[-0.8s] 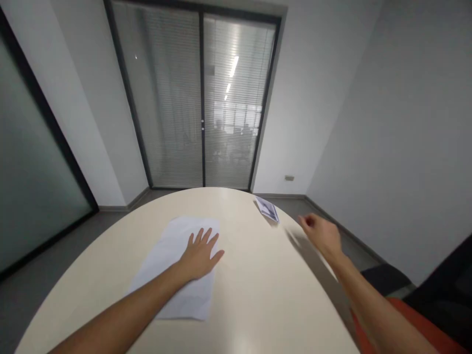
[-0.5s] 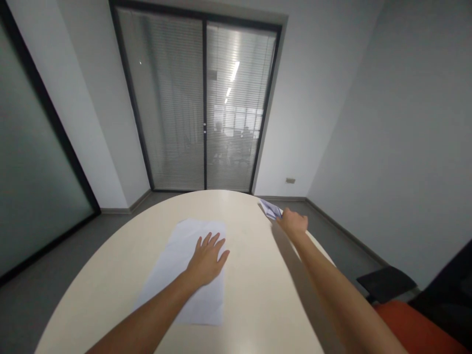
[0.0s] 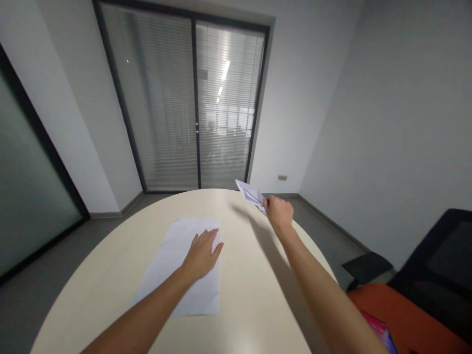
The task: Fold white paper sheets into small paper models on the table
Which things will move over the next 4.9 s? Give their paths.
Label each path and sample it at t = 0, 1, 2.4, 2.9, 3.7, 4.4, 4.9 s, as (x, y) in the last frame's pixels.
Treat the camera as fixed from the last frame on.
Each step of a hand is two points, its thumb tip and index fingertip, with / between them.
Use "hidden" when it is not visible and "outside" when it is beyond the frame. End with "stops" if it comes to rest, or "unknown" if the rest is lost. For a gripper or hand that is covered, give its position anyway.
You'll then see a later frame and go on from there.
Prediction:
white origami paper: (251, 195) (208, 238) (224, 270) (224, 265) (225, 248) (227, 254) (210, 239)
left hand: (220, 244)/(218, 232) (203, 236)/(199, 235) (217, 246)/(220, 242) (216, 251)/(219, 247) (199, 235)/(200, 231) (196, 237)/(198, 235) (175, 233)/(180, 229)
right hand: (266, 200)/(269, 204) (221, 254)/(212, 251) (222, 243)/(226, 235) (232, 237)/(232, 240) (260, 217)/(258, 221) (264, 214)/(263, 212) (248, 231)/(247, 226)

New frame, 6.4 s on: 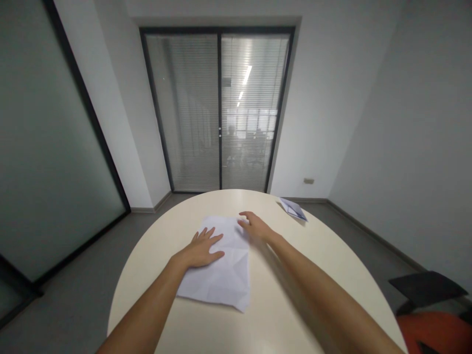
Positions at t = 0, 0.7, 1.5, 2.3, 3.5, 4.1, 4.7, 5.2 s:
white origami paper: (292, 208) (294, 208) (286, 209) (238, 236) (236, 232) (243, 234) (251, 236) (253, 245)
left hand: (224, 255)/(223, 237) (227, 252)/(223, 235) (226, 248)/(223, 234) (224, 225)/(224, 229) (216, 225)/(222, 220) (220, 237)/(227, 216) (234, 234)/(236, 227) (236, 239)/(234, 235)
right hand: (239, 221)/(238, 215) (298, 218)/(297, 214) (303, 214)/(302, 212) (268, 233)/(261, 227) (269, 247)/(264, 251) (269, 234)/(263, 228) (272, 233)/(265, 229) (274, 227)/(273, 227)

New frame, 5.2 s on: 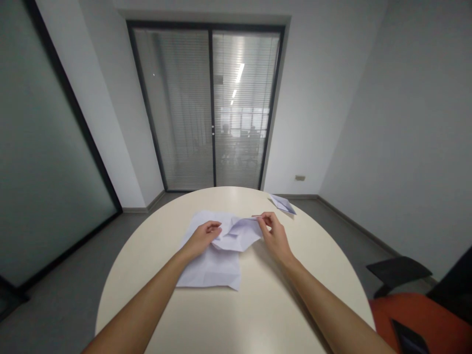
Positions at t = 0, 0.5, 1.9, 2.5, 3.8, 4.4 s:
white origami paper: (237, 234) (246, 235) (236, 240) (234, 244) (207, 244) (211, 248)
left hand: (224, 231)/(222, 227) (233, 258)/(234, 227) (214, 224)/(217, 221) (207, 216)/(211, 213) (194, 239)/(193, 232) (203, 235)/(200, 227)
right hand: (259, 218)/(259, 219) (266, 213)/(268, 214) (260, 219)/(254, 219) (251, 226)/(253, 212) (209, 258)/(208, 246) (185, 297)/(190, 287)

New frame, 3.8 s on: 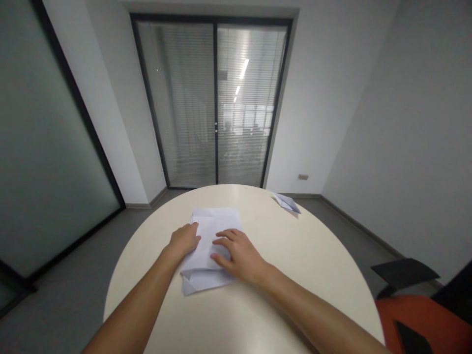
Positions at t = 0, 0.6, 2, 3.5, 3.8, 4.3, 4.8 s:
white origami paper: (212, 242) (217, 245) (218, 260) stops
white origami paper: (287, 203) (287, 203) (228, 228) (227, 228) (229, 233) (230, 233) (233, 235)
left hand: (198, 236)/(197, 229) (207, 233)/(204, 224) (219, 217)/(207, 203) (216, 218)/(217, 213) (220, 227)/(224, 219) (220, 226)/(223, 225) (224, 228)/(225, 223)
right hand: (214, 255)/(212, 243) (190, 293)/(194, 283) (248, 228)/(243, 226) (254, 238)/(247, 241) (257, 236)/(251, 240) (257, 239)/(250, 240) (258, 228)/(251, 226)

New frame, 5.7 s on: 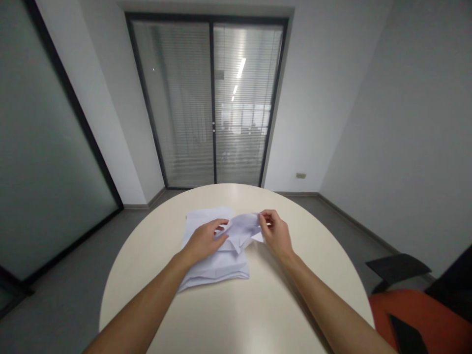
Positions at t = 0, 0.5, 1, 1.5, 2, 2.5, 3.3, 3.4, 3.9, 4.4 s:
white origami paper: (240, 231) (230, 229) (228, 206) (220, 210) (217, 207) (214, 232) (215, 242) stops
left hand: (230, 238)/(231, 224) (216, 217)/(215, 220) (201, 205)/(202, 207) (208, 209)/(207, 210) (197, 205)/(198, 206) (189, 212)/(185, 212) (194, 221)/(185, 204) (194, 220)/(185, 205) (191, 225)/(193, 210) (223, 236)/(226, 222)
right hand: (260, 216)/(259, 218) (251, 225)/(252, 213) (255, 219)/(252, 215) (238, 239)/(242, 221) (250, 232)/(244, 232) (224, 262)/(214, 261) (211, 305)/(200, 269) (220, 302)/(206, 265) (211, 296)/(202, 270) (209, 289)/(196, 275)

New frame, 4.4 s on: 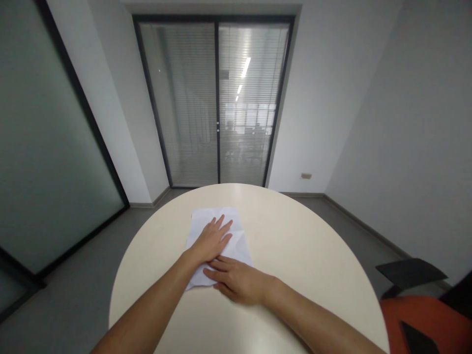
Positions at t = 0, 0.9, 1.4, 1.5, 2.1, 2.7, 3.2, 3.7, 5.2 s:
creased white paper sheets: hidden (208, 246) (173, 229) stops
white origami paper: (218, 244) (210, 241) (174, 225) stops
left hand: (229, 235)/(231, 221) (244, 253)/(243, 247) (202, 237)/(206, 234) (209, 233)/(210, 232) (234, 229)/(232, 221) unknown
right hand: (215, 288)/(202, 274) (264, 228)/(262, 233) (260, 234)/(256, 228) (258, 232)/(255, 228) (250, 232)/(250, 221) stops

